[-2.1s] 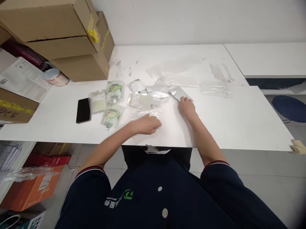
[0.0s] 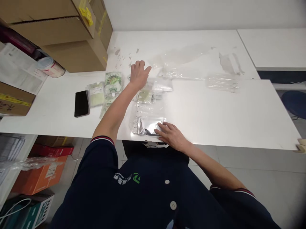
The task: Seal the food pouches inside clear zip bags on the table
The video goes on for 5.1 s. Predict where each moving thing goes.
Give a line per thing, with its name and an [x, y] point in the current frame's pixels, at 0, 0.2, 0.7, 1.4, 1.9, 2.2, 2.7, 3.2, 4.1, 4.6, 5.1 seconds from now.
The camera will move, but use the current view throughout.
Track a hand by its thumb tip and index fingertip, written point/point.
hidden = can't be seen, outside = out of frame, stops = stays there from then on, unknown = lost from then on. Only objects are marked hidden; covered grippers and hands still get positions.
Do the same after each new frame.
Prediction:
silver-backed green powder pouch: [152, 125] [154, 126] [150, 125] [155, 127] [147, 116] [146, 116] [149, 127] [142, 117] [148, 126] [148, 129] [149, 130]
clear plastic bag: [150, 114] [151, 115] [150, 116] [149, 116] [146, 111] [145, 113] [146, 122] [140, 116] [146, 124] [147, 127] [149, 127]
right hand: [160, 137]/[156, 130] [159, 141]/[156, 130] [157, 142]/[154, 129] [164, 127]/[158, 124] [158, 112]/[159, 114] [156, 112]/[154, 104] [164, 127]/[157, 118] [153, 108]/[158, 112] [154, 122]/[158, 120] [152, 124]/[155, 119] [155, 113]/[151, 109]

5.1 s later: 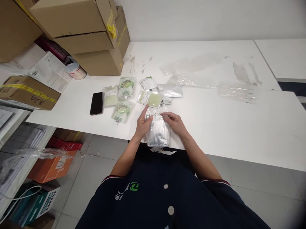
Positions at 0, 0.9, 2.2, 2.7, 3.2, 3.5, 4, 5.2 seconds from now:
silver-backed green powder pouch: [158, 132] [150, 133] [128, 120] stops
clear plastic bag: [158, 129] [151, 131] [128, 120] stops
silver-backed green powder pouch: [171, 91] [171, 91] [171, 91] [171, 91] [171, 91] [171, 91] [171, 91] [228, 88]
clear plastic bag: [238, 93] [238, 93] [241, 91] [217, 95] [194, 106] [174, 110] [168, 120] [179, 122]
left hand: [153, 116]/[150, 106] [149, 119]/[148, 118] [149, 126]/[150, 122] [165, 118]/[164, 110] [167, 116]/[167, 113] [140, 109]/[141, 113] [145, 131]/[145, 124] [169, 140]/[168, 144]
right hand: [164, 117]/[160, 113] [156, 120]/[157, 121] [219, 93]/[229, 86] [226, 103]/[222, 106] [213, 107]/[207, 112] [204, 104]/[201, 110] [185, 94]/[186, 87] [232, 93]/[225, 99]

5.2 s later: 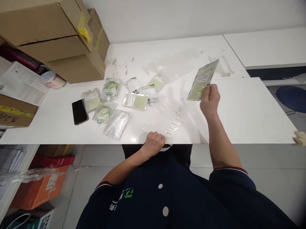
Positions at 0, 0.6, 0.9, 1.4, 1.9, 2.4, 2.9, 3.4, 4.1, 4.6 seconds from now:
silver-backed green powder pouch: [203, 81] [181, 89] [182, 95] [166, 126] [168, 125] [168, 125] [167, 120] [167, 124] [163, 117] [166, 126]
clear plastic bag: [165, 119] [169, 120] [167, 119] [174, 112] [174, 109] [175, 104] [177, 102] [173, 104] [170, 106] [174, 113]
left hand: [160, 138]/[160, 141] [164, 137]/[165, 142] [169, 136]/[170, 135] [163, 137]/[162, 137] [155, 128]/[161, 125] [156, 127]/[161, 125] [159, 122]/[162, 122] [158, 124]/[160, 122] [156, 115]/[155, 108] [160, 132]/[165, 121]
right hand: [206, 85]/[203, 91] [192, 87]/[190, 93] [196, 95]/[193, 101] [174, 119]/[171, 122] [175, 114]/[174, 108] [170, 122]/[167, 113] [179, 123]/[173, 122] [180, 125]/[175, 125] [169, 127]/[166, 115] [183, 128]/[173, 126]

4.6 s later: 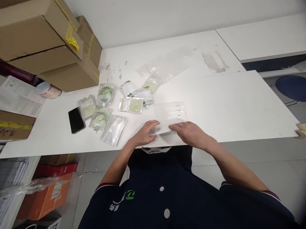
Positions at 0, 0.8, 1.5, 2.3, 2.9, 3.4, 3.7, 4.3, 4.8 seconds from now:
silver-backed green powder pouch: [163, 128] [164, 116] [170, 124] [168, 123] [166, 126] [172, 126] [210, 104] stops
clear plastic bag: [169, 116] [170, 112] [172, 121] [169, 120] [166, 123] [172, 124] [210, 104] stops
clear plastic bag: [160, 71] [160, 71] [160, 71] [160, 71] [160, 71] [160, 71] [160, 71] [164, 69] [196, 61]
left hand: [156, 136]/[161, 124] [159, 114]/[155, 116] [165, 117]/[162, 116] [166, 111]/[157, 103] [162, 116]/[163, 109] [165, 114]/[164, 115] [154, 111]/[151, 105] [137, 113]/[139, 112] [140, 113]/[141, 109]
right hand: [179, 130]/[169, 128] [169, 122]/[161, 114] [183, 128]/[177, 121] [177, 118]/[182, 105] [171, 116]/[170, 107] [175, 109]/[175, 109] [212, 91]/[213, 88] [162, 78]/[169, 71] [189, 67]/[191, 69]

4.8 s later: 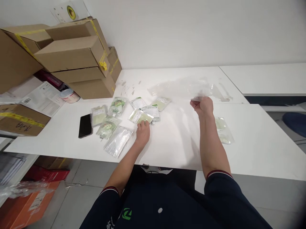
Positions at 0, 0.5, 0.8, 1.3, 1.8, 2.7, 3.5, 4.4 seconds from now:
silver-backed green powder pouch: [142, 117] [137, 119] [137, 119] [136, 117] [146, 121] [163, 146] [161, 139] [160, 157]
clear plastic bag: [203, 91] [172, 130] [170, 137] [167, 134] [167, 134] [170, 130] [164, 131] [168, 144]
left hand: [146, 127]/[148, 124] [153, 135]/[155, 129] [147, 139]/[148, 141] [141, 126]/[140, 124] [132, 127]/[133, 128] [148, 156]/[154, 152] [150, 132]/[151, 130] [150, 160]/[156, 149]

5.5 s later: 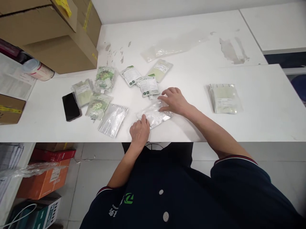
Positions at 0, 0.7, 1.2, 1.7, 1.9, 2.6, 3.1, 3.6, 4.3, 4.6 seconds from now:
silver-backed green powder pouch: [154, 116] [155, 121] [158, 127] [162, 124] [162, 124] [163, 123] [172, 114] [193, 76] [189, 72] [189, 72]
clear plastic bag: [156, 113] [160, 112] [162, 117] [163, 114] [164, 114] [163, 121] [172, 112] [193, 76] [189, 72] [189, 72]
clear plastic bag: [172, 46] [172, 46] [172, 46] [172, 46] [172, 46] [172, 46] [172, 46] [172, 46] [170, 45] [160, 36]
left hand: [147, 121]/[144, 115] [153, 107]/[146, 106] [158, 108]/[152, 110] [154, 104]/[158, 102] [159, 106]/[160, 101] [160, 104]/[157, 94] [165, 95]/[162, 102] [155, 100]/[157, 102] [156, 103]/[157, 108] [155, 102]/[156, 107]
right hand: [161, 108]/[159, 100] [158, 123]/[151, 117] [163, 127]/[160, 121] [171, 112]/[169, 105] [171, 106]/[169, 98] [171, 108]/[172, 108] [177, 100]/[176, 100] [199, 67]/[206, 63] [150, 55]/[156, 50] [178, 34]/[178, 24]

